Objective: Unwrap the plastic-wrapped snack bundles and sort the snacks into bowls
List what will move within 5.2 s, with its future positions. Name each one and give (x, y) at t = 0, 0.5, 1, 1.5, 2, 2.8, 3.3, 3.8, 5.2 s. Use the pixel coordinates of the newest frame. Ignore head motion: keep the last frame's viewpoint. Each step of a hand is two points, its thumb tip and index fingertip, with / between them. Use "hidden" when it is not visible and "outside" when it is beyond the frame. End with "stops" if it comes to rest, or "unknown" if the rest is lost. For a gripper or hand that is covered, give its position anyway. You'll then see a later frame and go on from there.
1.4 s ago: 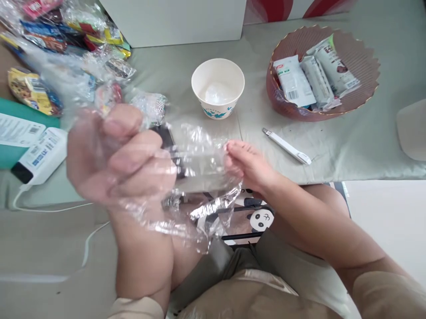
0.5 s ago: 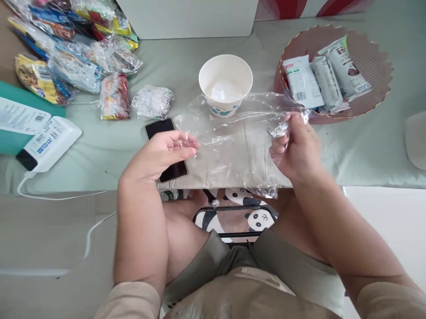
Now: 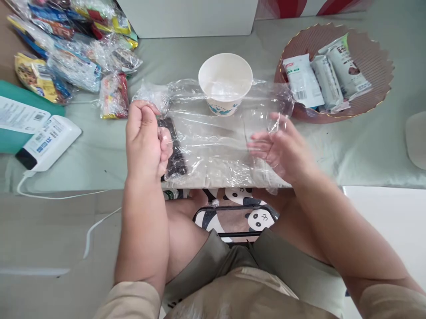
clear plastic wrap sheet: (216, 133) (218, 130) (232, 131) (230, 157) (227, 172) (240, 132) (234, 149) (240, 132) (249, 146)
left hand: (148, 101)/(155, 117) (153, 101)/(148, 106) (182, 146)/(166, 114) (148, 132)/(145, 124) (215, 151)/(199, 151) (149, 98)/(176, 120) (223, 137)/(207, 140) (215, 136)/(190, 123) (235, 148)/(228, 141)
right hand: (272, 126)/(271, 119) (283, 115)/(274, 121) (287, 150)/(299, 123) (296, 148)/(305, 151) (280, 142)/(292, 119) (256, 137)/(248, 152) (253, 137)/(248, 156) (260, 138)/(264, 145) (251, 151)/(258, 153)

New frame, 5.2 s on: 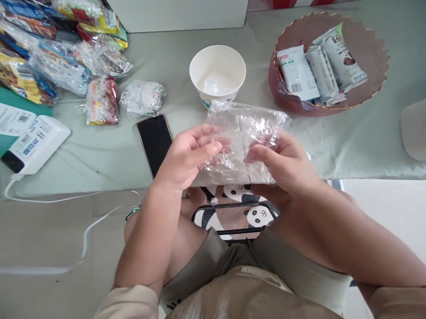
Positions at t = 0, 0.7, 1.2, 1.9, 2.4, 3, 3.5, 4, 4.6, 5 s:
clear plastic wrap sheet: (243, 142) (231, 156) (227, 164) (228, 162) (234, 59) (217, 71) (223, 65) stops
black smartphone: (156, 144) (156, 144) (156, 144) (156, 144) (156, 151) (162, 149) (163, 152) (156, 145) stops
bunch of green-edged biscuit packets: (143, 97) (143, 97) (143, 97) (143, 97) (143, 97) (143, 97) (143, 97) (138, 100) (203, 132) (223, 137)
clear plastic wrap sheet: (143, 97) (143, 97) (143, 97) (143, 97) (143, 97) (143, 97) (143, 97) (138, 100) (206, 132) (225, 139)
white utility knife: (283, 142) (283, 142) (283, 142) (283, 142) (283, 142) (283, 142) (283, 142) (283, 142) (283, 142) (287, 126)
left hand: (229, 145)/(222, 138) (200, 131)/(208, 146) (212, 149)/(221, 138) (225, 161)/(228, 144) (165, 130)/(151, 118) (169, 134)/(148, 111) (170, 138)/(148, 112) (115, 113)/(108, 110) (202, 145)/(197, 119) (236, 151)/(215, 125)
right hand: (245, 147)/(252, 149) (258, 140)/(249, 150) (230, 178)/(233, 172) (235, 155)/(240, 145) (250, 65)/(238, 48) (229, 83)/(221, 68) (210, 104)/(201, 92) (142, 120)/(136, 85) (243, 153)/(247, 132) (278, 141)/(279, 141)

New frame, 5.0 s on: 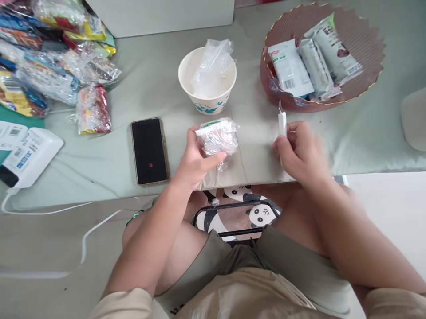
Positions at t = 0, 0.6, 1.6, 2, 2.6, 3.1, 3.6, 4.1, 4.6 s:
bunch of green-edged biscuit packets: (217, 139) (213, 133) (220, 146) (220, 162) (222, 151) (221, 151) (203, 135) (215, 144) (206, 135)
clear plastic wrap sheet: (218, 141) (214, 135) (224, 149) (245, 146) (225, 129) (223, 129) (197, 113) (204, 113) (181, 116)
white utility knife: (282, 124) (232, 154) (276, 130) stops
left hand: (230, 153)/(208, 127) (221, 146)/(199, 120) (226, 151)/(216, 129) (217, 162)/(223, 146) (227, 153)/(216, 136) (226, 153)/(214, 135) (195, 129)/(196, 122) (224, 149)/(209, 128) (203, 130)/(195, 125)
right hand: (274, 140)/(276, 139) (227, 162)/(232, 175) (235, 163)/(229, 153) (279, 117)/(274, 123) (239, 154)/(234, 145) (240, 152)/(241, 154) (250, 162)/(242, 169) (239, 159)/(246, 159) (245, 178)/(252, 186)

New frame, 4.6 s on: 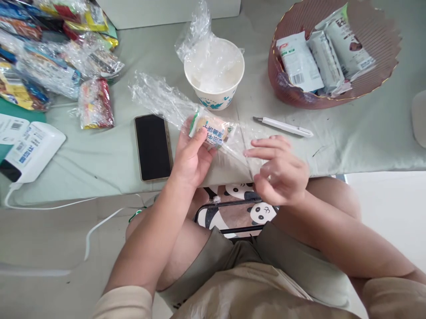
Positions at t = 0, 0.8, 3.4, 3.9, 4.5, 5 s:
bunch of green-edged biscuit packets: (212, 131) (248, 142) (235, 151) (260, 146) (254, 148) (308, 55)
clear plastic wrap sheet: (186, 111) (226, 155) (136, 124) (141, 138) (156, 125) (161, 125)
left hand: (209, 125)/(200, 121) (221, 149)/(227, 111) unknown
right hand: (252, 175)/(259, 183) (236, 155)/(253, 117) (245, 147)/(221, 145) (244, 150)/(244, 145) (248, 154)/(247, 139) (311, 55)/outside

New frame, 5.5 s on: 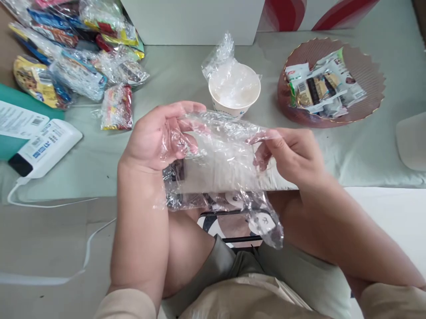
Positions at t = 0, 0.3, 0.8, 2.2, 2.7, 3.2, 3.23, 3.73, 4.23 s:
clear plastic wrap sheet: (223, 164) (285, 108) (244, 103) (213, 113) (185, 119) (205, 124) (207, 118) (232, 115) (240, 111)
left hand: (175, 95)/(206, 109) (187, 144)/(237, 133) (154, 84)/(176, 99) (126, 118)/(120, 116) (142, 96)/(132, 73) unknown
right hand: (266, 124)/(252, 151) (330, 81)/(289, 111) (360, 75)/(311, 107) (286, 134)/(293, 106) (298, 118)/(293, 109) (239, 164)/(241, 169) (241, 155)/(242, 162) (261, 118)/(255, 111) (274, 132)/(272, 104)

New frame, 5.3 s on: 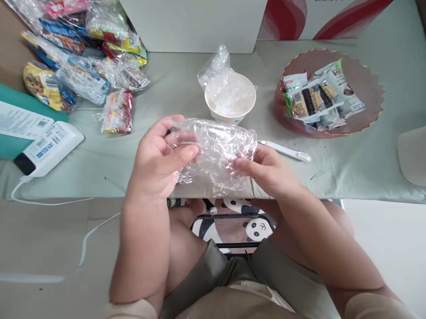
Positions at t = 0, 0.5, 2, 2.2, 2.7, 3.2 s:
clear plastic wrap sheet: (214, 155) (228, 164) (233, 172) (228, 157) (236, 161) (237, 50)
left hand: (203, 148)/(186, 125) (204, 152)/(198, 148) (239, 168)/(236, 156) (229, 157)/(227, 144) (238, 170)/(232, 146) (203, 146)/(202, 141)
right hand: (231, 159)/(234, 156) (247, 149)/(244, 151) (243, 167)/(236, 177) (242, 171)/(232, 178) (233, 155)/(237, 150) (255, 46)/(239, 34)

